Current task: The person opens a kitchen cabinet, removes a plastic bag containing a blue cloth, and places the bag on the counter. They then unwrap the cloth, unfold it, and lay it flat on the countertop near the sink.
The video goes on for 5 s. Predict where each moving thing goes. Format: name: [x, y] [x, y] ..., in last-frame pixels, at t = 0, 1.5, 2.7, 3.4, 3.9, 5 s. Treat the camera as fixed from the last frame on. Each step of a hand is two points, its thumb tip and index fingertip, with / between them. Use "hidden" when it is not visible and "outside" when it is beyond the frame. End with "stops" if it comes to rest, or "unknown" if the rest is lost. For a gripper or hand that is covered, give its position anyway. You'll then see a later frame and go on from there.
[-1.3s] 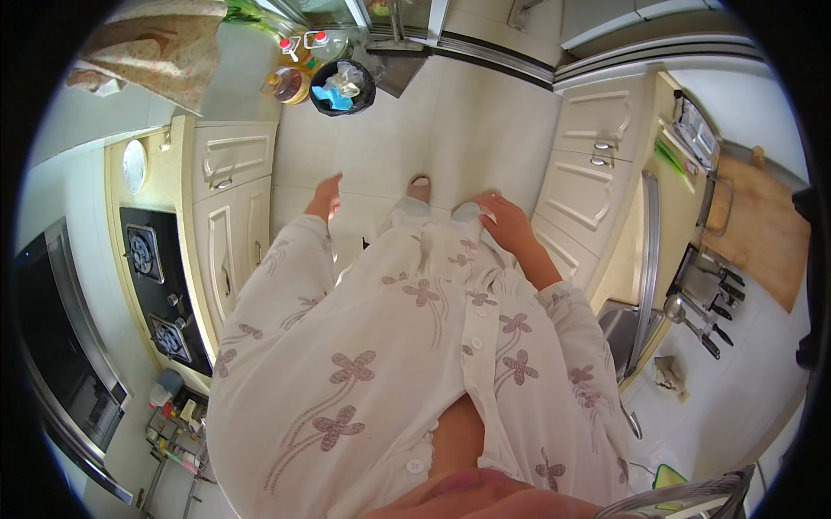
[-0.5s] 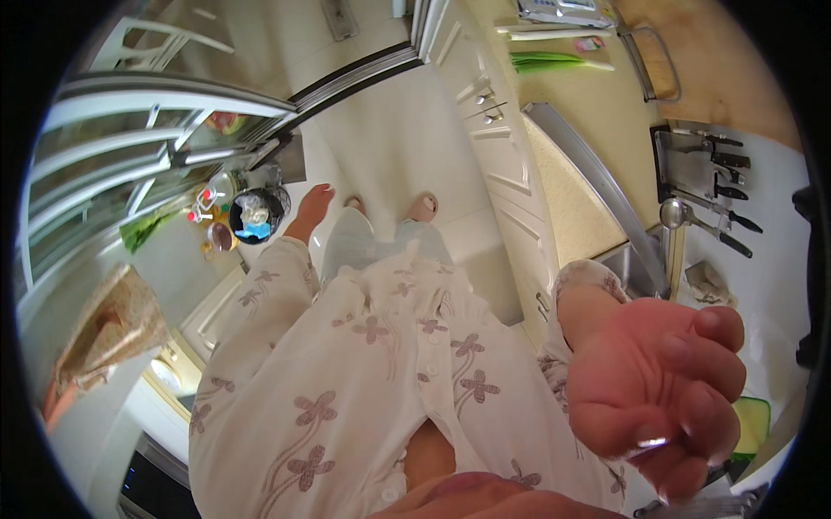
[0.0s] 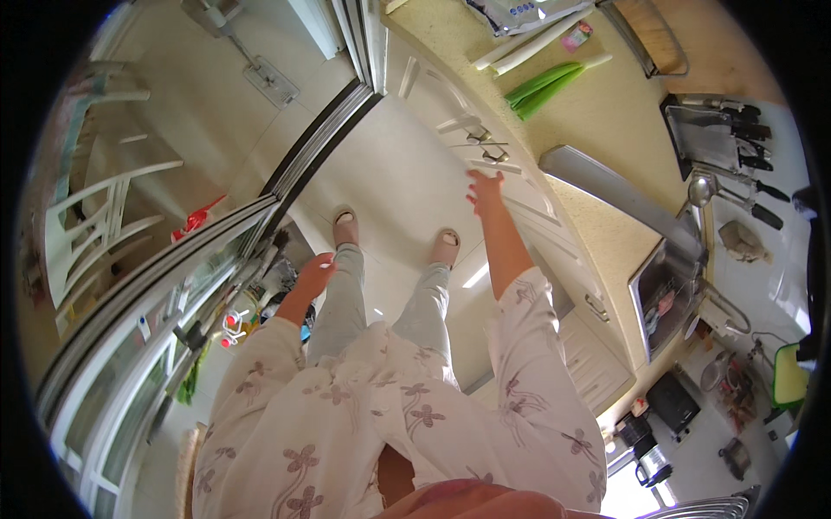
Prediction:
cream cabinet door: [435, 101] [435, 101] [429, 64] [383, 113] [338, 122] [354, 118]
yellow plastic bag with red print: hidden hidden hidden [453, 117] [453, 117] [486, 121]
left hand: [334, 265]/[331, 256] [441, 155]/[445, 148] [464, 151]/[469, 142] [468, 171]/[459, 143] [468, 161]/[478, 141] [472, 129]/[466, 113]
right hand: [471, 165]/[490, 163] [513, 161]/[532, 172] [475, 154]/[499, 151] [410, 180]/[421, 171] [368, 180]/[360, 167] [470, 109]/[481, 100]

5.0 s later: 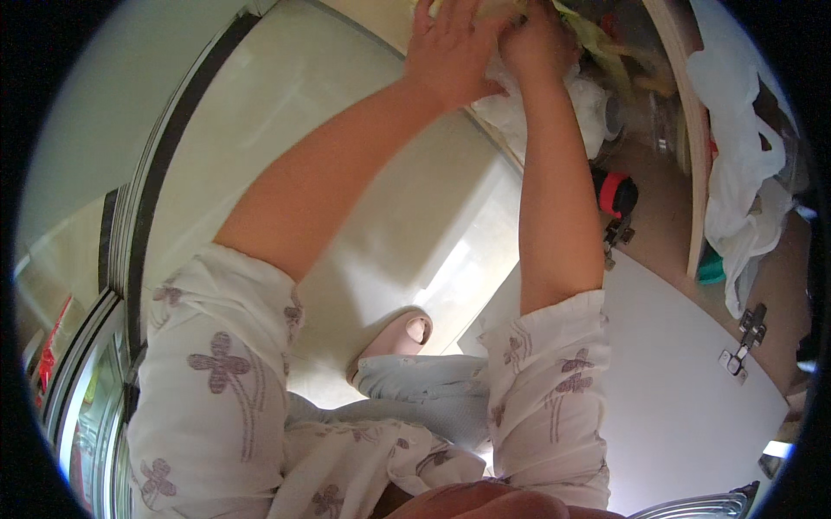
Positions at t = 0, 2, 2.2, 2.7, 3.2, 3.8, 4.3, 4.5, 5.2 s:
yellow plastic bag with red print: [591, 39] [531, 27] [509, 30] [471, 13] [479, 7] [487, 7] [488, 6] [489, 7] [493, 13]
left hand: [528, 58]/[525, 4] [491, 61]/[498, 4] [490, 42]/outside [474, 70]/[461, 30] [488, 74]/[480, 35] [494, 76]/[487, 36] stops
right hand: [501, 15]/outside [580, 48]/[595, 36] [548, 15]/[568, 12] [563, 34]/[578, 25] outside outside outside outside outside

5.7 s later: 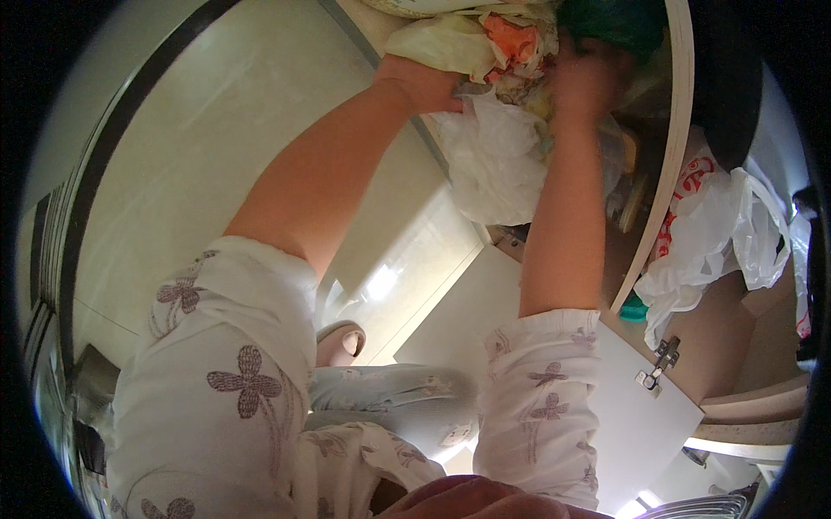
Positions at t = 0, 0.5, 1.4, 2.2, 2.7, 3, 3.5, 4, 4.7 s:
green plastic bag with blue cloth: [610, 23] [626, 17] [633, 16] [633, 19] [636, 19] [631, 22] [629, 16] stops
right hand: [563, 38]/[587, 45] [611, 22]/[621, 21] [619, 46]/[618, 43] [618, 21]/[644, 17] [633, 38]/[653, 40] [624, 45]/[640, 45] [613, 34]/[627, 35] [613, 41]/[625, 45] [612, 28]/[634, 25]

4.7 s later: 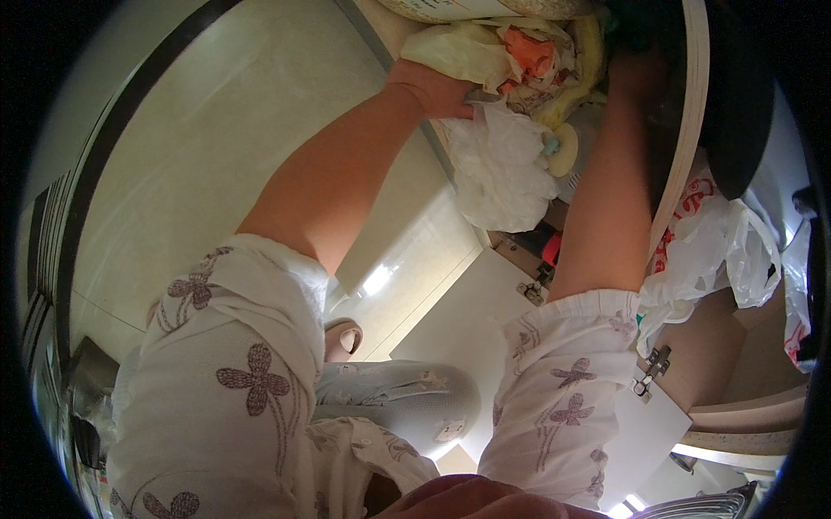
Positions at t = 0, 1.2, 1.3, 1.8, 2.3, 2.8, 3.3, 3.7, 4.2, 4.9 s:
green plastic bag with blue cloth: [640, 26] [635, 24] [634, 27] [616, 45] [605, 56] [611, 46] [603, 38] [596, 39] [644, 47] [598, 34]
right hand: [621, 43]/[644, 41] [627, 40]/[648, 31] [640, 49]/[657, 43] [610, 79]/[622, 79] [588, 100]/[599, 83] [616, 67]/[657, 56] [592, 53]/[616, 52] [615, 13]/[625, 18] [597, 2]/[605, 13] [609, 32]/[622, 38]

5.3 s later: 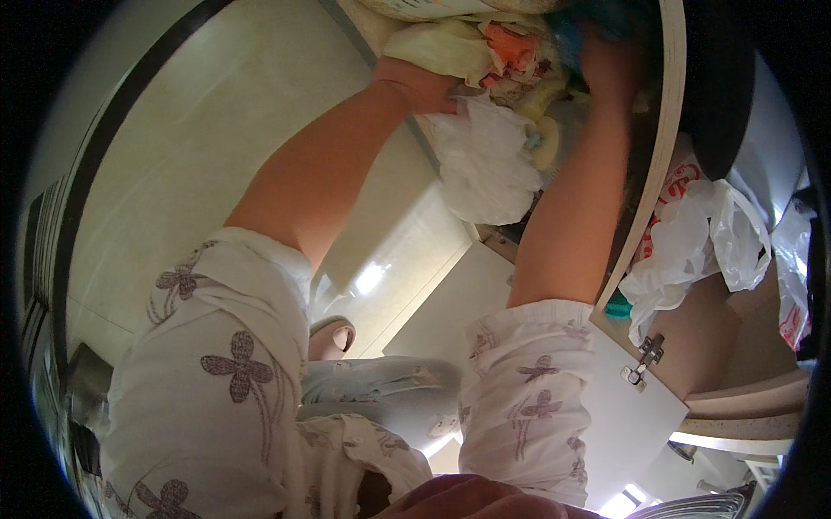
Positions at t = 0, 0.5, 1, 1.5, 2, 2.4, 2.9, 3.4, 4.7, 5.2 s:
white plastic bag: [486, 161] [486, 161] [486, 161] [486, 161] [486, 161] [486, 161] [486, 161] [486, 161] [371, 183] [278, 266]
yellow plastic bag with red print: [483, 52] [482, 51] [481, 50] [482, 51] [474, 54] [470, 51] [458, 43] [489, 47] [497, 112] [456, 56]
green plastic bag with blue cloth: [591, 26] [586, 27] [592, 33] [590, 37] [577, 46] [573, 49] [594, 77] [571, 58] hidden hidden
left hand: [454, 104]/[457, 66] [449, 103]/[456, 64] [453, 106]/[454, 68] [453, 106]/[451, 68] [453, 106]/[446, 73] [449, 102]/[450, 69] [467, 80]/[462, 53] [452, 114]/[445, 97] [421, 79]/[507, 83] [375, 79]/[420, 42]
right hand: [587, 10]/[614, 17] [583, 29]/[601, 39] [573, 51]/[603, 49] [550, 65]/[593, 75] [536, 71]/[581, 71] [541, 76]/[576, 69] [525, 64]/[540, 49] [549, 85]/[574, 60] [380, 232]/[389, 213] [312, 300]/[301, 277]

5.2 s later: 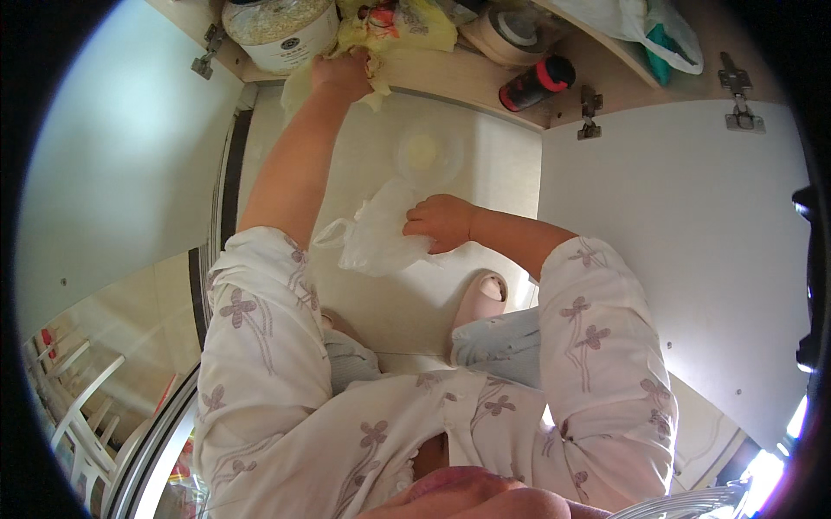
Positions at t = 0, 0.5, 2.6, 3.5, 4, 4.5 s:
white plastic bag: [383, 231] [406, 284] stops
yellow plastic bag with red print: [383, 36] [393, 30] [369, 208] stops
green plastic bag with blue cloth: hidden hidden [394, 5] [401, 16] [388, 63] [405, 152]
left hand: [362, 87]/[364, 49] [390, 89]/[381, 48] [409, 145]/[413, 84] [351, 46]/[326, 18] [333, 57]/[341, 46] [335, 139]/[327, 89]
right hand: [429, 250]/[409, 234] [407, 188]/[402, 165] outside [428, 81]/[428, 70] [392, 162]/[385, 152] [374, 185]/[372, 176]

